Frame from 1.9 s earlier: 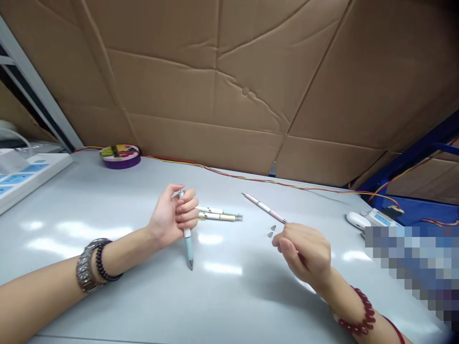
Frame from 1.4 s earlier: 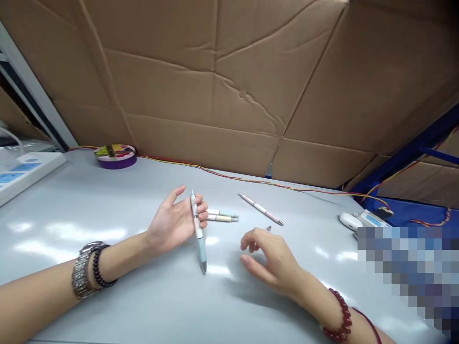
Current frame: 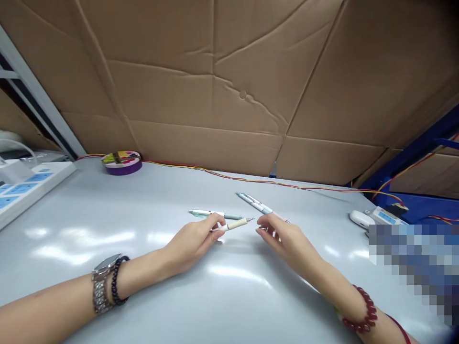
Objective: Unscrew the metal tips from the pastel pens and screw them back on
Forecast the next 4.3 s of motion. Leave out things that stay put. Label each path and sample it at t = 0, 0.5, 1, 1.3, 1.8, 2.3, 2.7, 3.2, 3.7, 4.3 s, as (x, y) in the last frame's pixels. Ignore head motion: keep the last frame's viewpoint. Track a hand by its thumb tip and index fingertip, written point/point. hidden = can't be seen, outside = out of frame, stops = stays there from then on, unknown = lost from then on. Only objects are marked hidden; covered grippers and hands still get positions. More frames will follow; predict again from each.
pastel yellow pen: (227, 226) (228, 242) (227, 238) (227, 240) (228, 243) (227, 243) (228, 247) stops
metal pen tip: (260, 227) (255, 239) (262, 232) (255, 238) (255, 242) (255, 241) (256, 247) (256, 249) stops
left hand: (222, 228)/(224, 233) (226, 243)/(228, 247) (223, 238)/(226, 243) (225, 239)/(226, 244) (223, 240)/(226, 249) (222, 240)/(222, 251) (222, 243)/(225, 253) (222, 244)/(226, 255) (222, 244)/(226, 255) (227, 247)/(228, 248)
right hand: (261, 230)/(260, 232) (257, 239)/(252, 238) (264, 234)/(260, 231) (259, 239)/(254, 238) (255, 238)/(260, 250) (258, 241)/(253, 243) (256, 248)/(260, 255) (255, 253)/(259, 255) (255, 252)/(264, 259) (253, 252)/(268, 263)

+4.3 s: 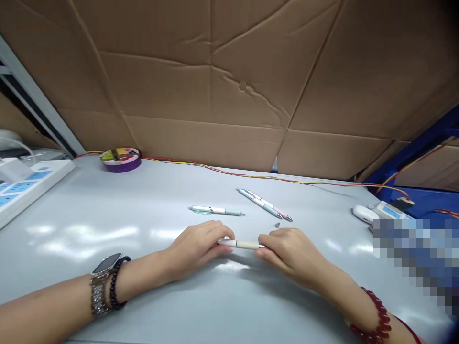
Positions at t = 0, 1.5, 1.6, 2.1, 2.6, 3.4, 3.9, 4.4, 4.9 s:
pastel yellow pen: (231, 243) (187, 232) (187, 233) (208, 226) (216, 238) (247, 205) stops
pastel green pen: (217, 210) (217, 210) (217, 210) (217, 210) (217, 210) (222, 220) (227, 232) (229, 236) (228, 236)
metal pen tip: (261, 247) (185, 269) (189, 270) (221, 259) hidden hidden hidden (272, 216) (272, 216)
metal pen tip: (277, 225) (277, 225) (277, 225) (277, 225) (277, 225) (264, 227) (254, 228) (255, 235) (256, 235)
left hand: (228, 244)/(229, 244) (191, 189)/(184, 203) (188, 189)/(180, 203) (201, 191)/(205, 203) (221, 255)/(220, 233) (220, 221)/(222, 225) (225, 232)/(229, 234) (225, 238)/(233, 240) (223, 236)/(231, 240)
right hand: (255, 249)/(270, 259) (267, 250)/(261, 258) (265, 251)/(260, 261) (240, 281)/(222, 262) (243, 270)/(238, 269) (272, 219)/(268, 223) (258, 230)/(252, 228) (255, 230)/(257, 239) (256, 238)/(253, 236)

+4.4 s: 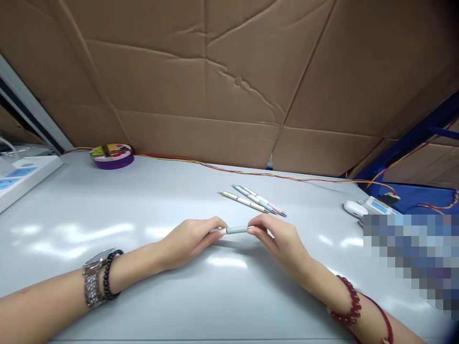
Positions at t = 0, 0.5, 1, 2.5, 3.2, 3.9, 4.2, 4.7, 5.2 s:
pastel green pen: (224, 231) (223, 231) (226, 239) (227, 216) (182, 222) (181, 221) (182, 223) (203, 226) (228, 217)
metal pen tip: (250, 229) (251, 229) hidden hidden (182, 257) (186, 253) (188, 256) (217, 254) hidden
left hand: (220, 233)/(228, 236) (219, 232)/(226, 235) (223, 239)/(227, 240) (218, 214)/(211, 214) (183, 178)/(178, 201) (176, 180)/(172, 199) (176, 184)/(171, 202) (200, 210)/(200, 217) (214, 221)/(224, 212)
right hand: (250, 225)/(251, 234) (251, 233)/(248, 231) (250, 239)/(260, 252) (257, 224)/(269, 237) (245, 248)/(244, 255) (246, 251)/(244, 256) (246, 251)/(244, 255) (237, 261)/(231, 246) (246, 226)/(234, 218)

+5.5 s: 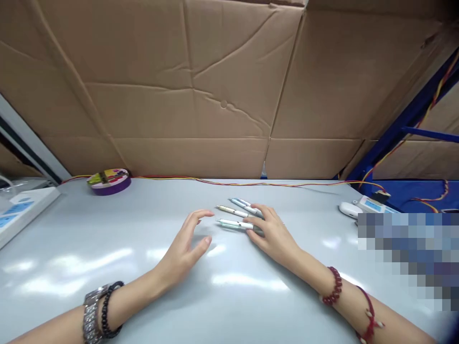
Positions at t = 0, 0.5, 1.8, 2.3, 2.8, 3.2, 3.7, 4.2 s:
pastel blue pen: (247, 207) (224, 220) (233, 212) (234, 207) (229, 210) stops
pastel yellow pen: (238, 212) (222, 226) (237, 215) (235, 213) (231, 215) stops
pastel green pen: (237, 225) (223, 233) (231, 227) (235, 229) (239, 248) (237, 236) stops
pastel pink pen: (252, 205) (225, 218) (233, 204) stops
left hand: (209, 234)/(215, 217) (216, 241)/(219, 217) (227, 230)/(227, 230) (229, 230)/(228, 234) (238, 260)/(233, 250) (234, 236)/(226, 244) (239, 239)/(232, 261) (240, 237)/(230, 242)
right hand: (249, 231)/(242, 222) (235, 234)/(224, 219) (254, 220)/(259, 228) (255, 217)/(264, 232) (251, 229)/(264, 242) (255, 219)/(270, 236) (266, 229)/(265, 239) (264, 220)/(272, 239)

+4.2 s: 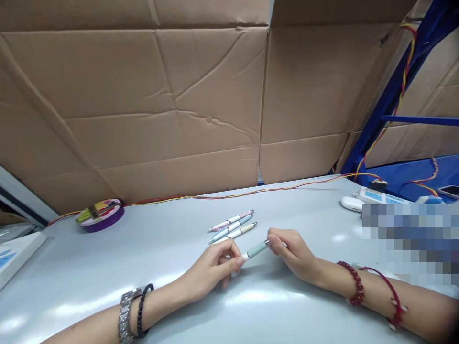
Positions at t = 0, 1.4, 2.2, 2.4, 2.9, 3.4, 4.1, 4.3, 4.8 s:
pastel yellow pen: (234, 234) (234, 234) (234, 234) (234, 234) (234, 234) (233, 235) (251, 245) (239, 309) (239, 273)
pastel green pen: (243, 258) (231, 256) (228, 258) (229, 260) (233, 270) (220, 253) stops
metal pen tip: (255, 224) (255, 224) (255, 224) (255, 224) (255, 224) (257, 235) (263, 259) (265, 269) (257, 265)
metal pen tip: (267, 243) (255, 241) (257, 234) (258, 235) (260, 237) (262, 241) stops
left hand: (247, 258)/(238, 265) (242, 258)/(252, 240) (241, 256)/(248, 242) (242, 258)/(250, 243) (241, 274)/(244, 269) (245, 282)/(249, 289) (246, 272)/(238, 290) (248, 278)/(246, 289) (246, 274)/(236, 292)
right hand: (269, 234)/(281, 253) (258, 240)/(252, 240) (265, 239)/(251, 231) (262, 242)/(253, 233) (263, 273)/(252, 250) (258, 226)/(252, 224) (282, 213)/(286, 232) (266, 260)/(281, 277) (261, 267)/(260, 272)

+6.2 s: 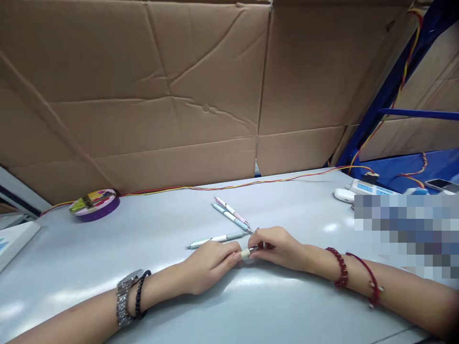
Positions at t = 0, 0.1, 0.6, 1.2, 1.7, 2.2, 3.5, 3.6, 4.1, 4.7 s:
pastel blue pen: (231, 217) (231, 217) (231, 217) (231, 217) (231, 217) (231, 217) (227, 211) (227, 207) (234, 273) (224, 279)
pastel yellow pen: (235, 257) (236, 258) (235, 253) (231, 252) (229, 256) (228, 253) (217, 244) stops
metal pen tip: (252, 250) (254, 251) (253, 246) (251, 243) (258, 232) hidden hidden (269, 221) stops
left hand: (240, 253)/(239, 269) (241, 255)/(238, 271) (240, 248)/(239, 266) (236, 246)/(249, 243) (234, 248)/(250, 250) (237, 254)/(237, 257) (243, 283)/(232, 289) (244, 284)/(230, 287) (232, 263)/(228, 274) (246, 284)/(239, 266)
right hand: (251, 260)/(252, 253) (252, 268)/(250, 253) (249, 251)/(255, 251) (251, 248)/(254, 244) (258, 227)/(261, 235) (261, 219)/(273, 227) (244, 202)/(244, 206) (249, 198)/(251, 203) (249, 259)/(252, 269) (250, 258)/(268, 267)

